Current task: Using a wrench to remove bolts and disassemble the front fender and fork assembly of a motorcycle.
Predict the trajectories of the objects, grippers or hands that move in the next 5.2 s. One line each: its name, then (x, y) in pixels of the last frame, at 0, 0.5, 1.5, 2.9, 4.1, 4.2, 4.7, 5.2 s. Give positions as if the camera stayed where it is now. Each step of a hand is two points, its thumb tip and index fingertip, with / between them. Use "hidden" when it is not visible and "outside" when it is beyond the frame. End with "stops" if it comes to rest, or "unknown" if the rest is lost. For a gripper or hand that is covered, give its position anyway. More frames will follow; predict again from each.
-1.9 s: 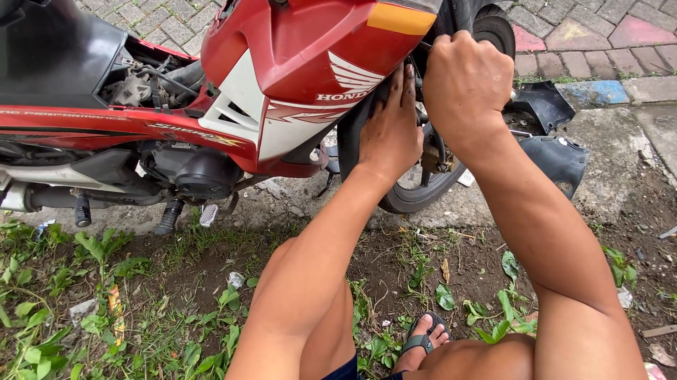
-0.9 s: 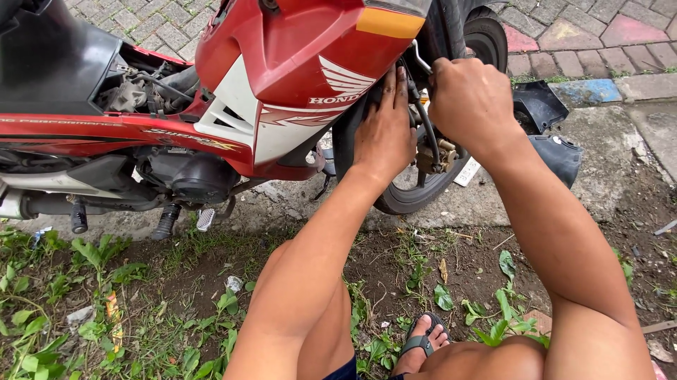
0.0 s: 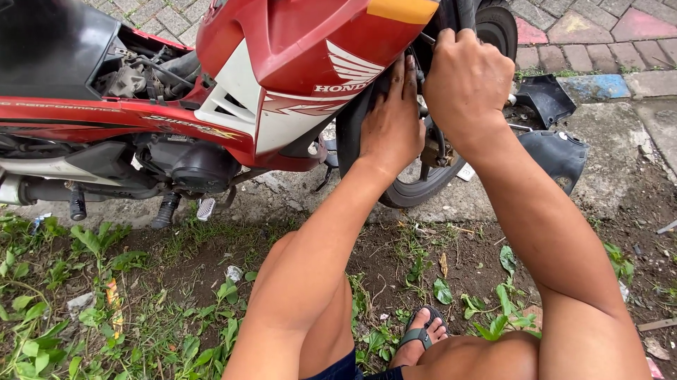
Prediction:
silver offset ring wrench: (429, 39) (423, 51) (417, 68) (451, 45) (451, 29) (445, 35) (452, 25) (453, 37)
left hand: (419, 119)/(408, 59) (420, 126)/(408, 60) (417, 127)/(408, 60) (420, 124)/(408, 61) (416, 117)/(409, 59) (420, 114)/(409, 60) (434, 110)/(425, 57) (437, 96)/(432, 54)
right hand: (454, 61)/(449, 58) (432, 62)/(434, 75) (439, 98)/(426, 95) (482, 57)/(476, 58) (472, 23)/(482, 15) (460, 30)/(467, 25) (472, 18)/(487, 29) (482, 38)/(498, 62)

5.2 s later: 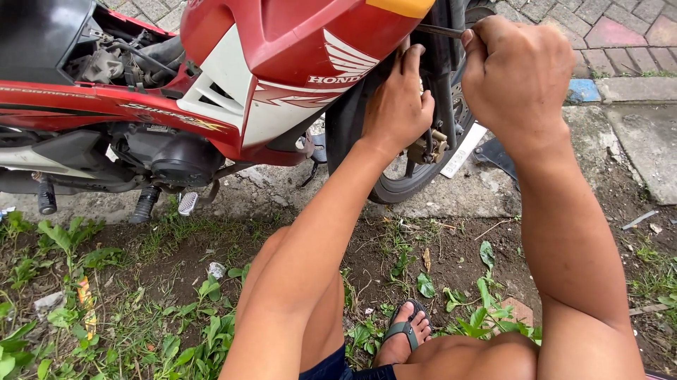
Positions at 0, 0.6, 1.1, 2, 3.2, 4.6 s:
silver offset ring wrench: (444, 32) (449, 44) (444, 55) (437, 62) (440, 58) (454, 28)
right hand: (472, 34)/(486, 58) (479, 55)/(481, 83) (471, 75)/(478, 98) (460, 89)/(466, 101) (468, 80)/(470, 94) (472, 22)/(482, 29)

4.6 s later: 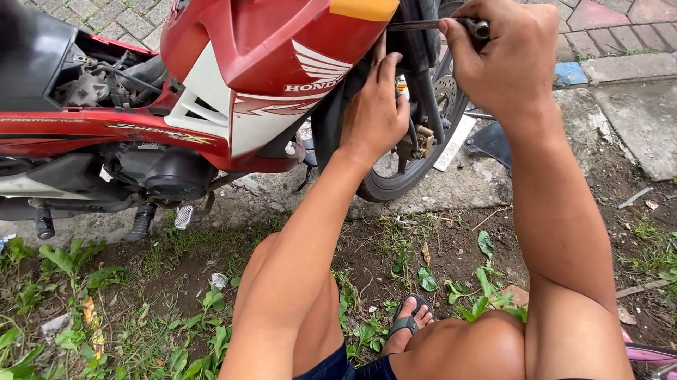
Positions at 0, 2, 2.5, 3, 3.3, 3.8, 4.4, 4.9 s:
silver offset ring wrench: (425, 25) hidden hidden (413, 15) (414, 15) (414, 14) hidden hidden
left hand: (402, 97)/(400, 60) (411, 87)/(405, 44) (412, 92)/(400, 40) (411, 87)/(401, 41) (408, 84)/(399, 39) (408, 86)/(401, 38) (407, 81)/(393, 50) (402, 84)/(393, 61)

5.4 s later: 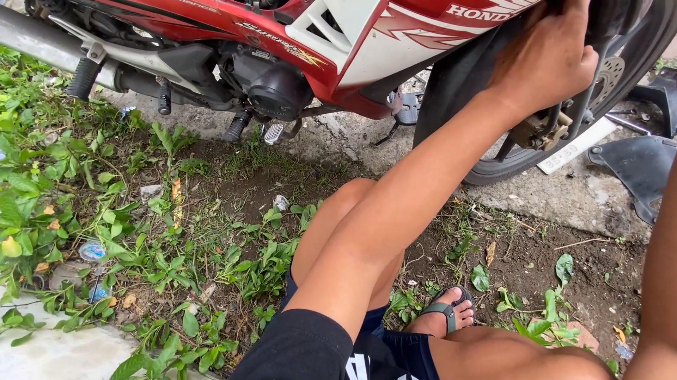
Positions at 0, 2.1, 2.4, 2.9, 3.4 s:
left hand: (578, 48)/(580, 5) (574, 51)/outside (576, 58)/outside (574, 50)/outside (571, 32)/outside

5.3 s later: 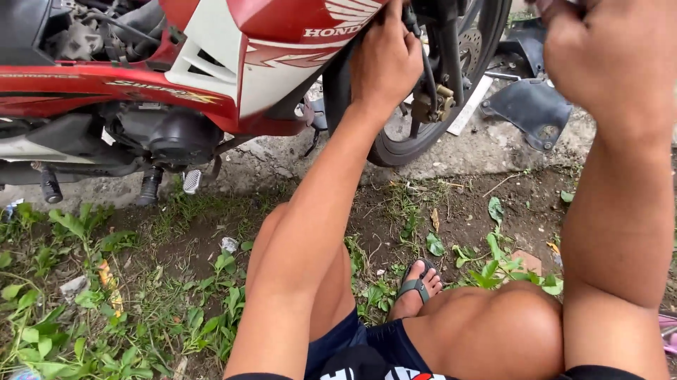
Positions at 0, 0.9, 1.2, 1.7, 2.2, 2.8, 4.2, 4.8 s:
silver offset ring wrench: hidden outside outside (557, 20) (596, 39) (520, 132) (528, 146) outside
left hand: (407, 38)/outside (426, 28)/outside (416, 13)/outside (447, 41)/outside (505, 121)/(508, 109) (477, 148)/(473, 144) (484, 148)/(480, 151) (621, 134)/(611, 138)

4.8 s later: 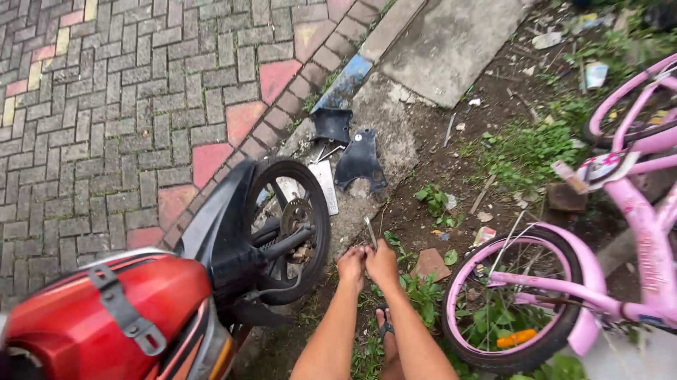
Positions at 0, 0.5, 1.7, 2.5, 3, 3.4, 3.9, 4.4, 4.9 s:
silver offset ring wrench: (371, 233) (414, 236) outside outside outside outside outside outside outside
left hand: (365, 245)/(365, 244) (387, 264)/(388, 255) (220, 94)/(218, 92) (270, 106)/(273, 112) outside outside outside outside outside
right hand: (364, 250)/(365, 252) (394, 261)/(396, 265) outside outside outside outside outside outside outside

